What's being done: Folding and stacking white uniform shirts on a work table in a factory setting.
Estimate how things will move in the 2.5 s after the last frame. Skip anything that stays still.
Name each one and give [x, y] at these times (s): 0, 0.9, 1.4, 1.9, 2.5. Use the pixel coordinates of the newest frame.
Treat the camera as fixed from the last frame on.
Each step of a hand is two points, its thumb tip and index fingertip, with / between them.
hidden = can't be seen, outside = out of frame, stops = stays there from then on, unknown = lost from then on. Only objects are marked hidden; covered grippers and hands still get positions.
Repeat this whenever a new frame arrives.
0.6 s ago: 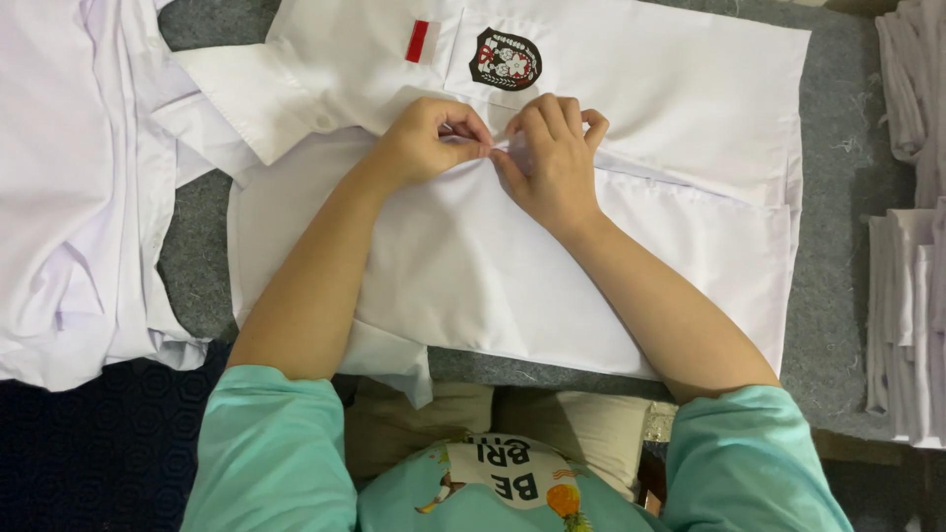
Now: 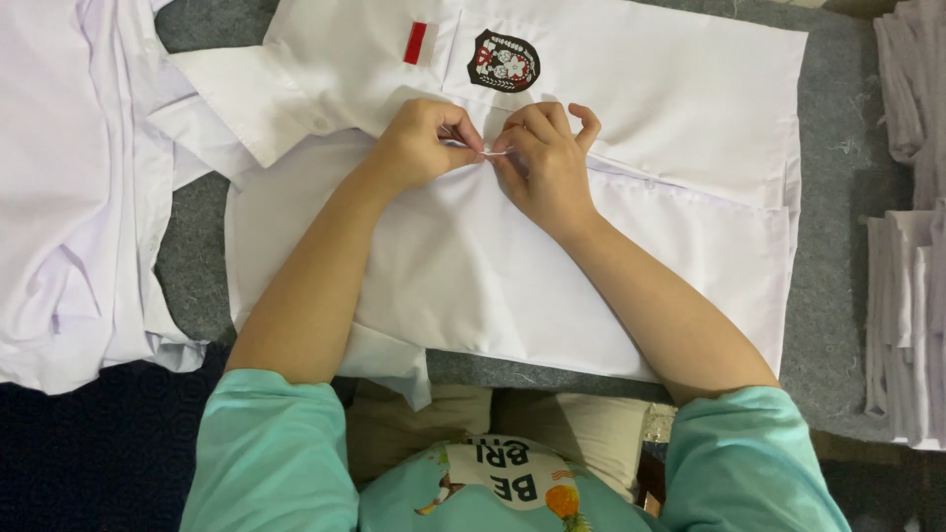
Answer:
left hand: [481, 155]/[479, 153] [469, 147]/[476, 132] [440, 97]/[389, 50] [461, 150]/[387, 45] [543, 184]/[562, 159]
right hand: [500, 151]/[498, 151] [504, 152]/[495, 152] [621, 88]/[665, 59] [661, 89]/[703, 60] [591, 186]/[607, 195]

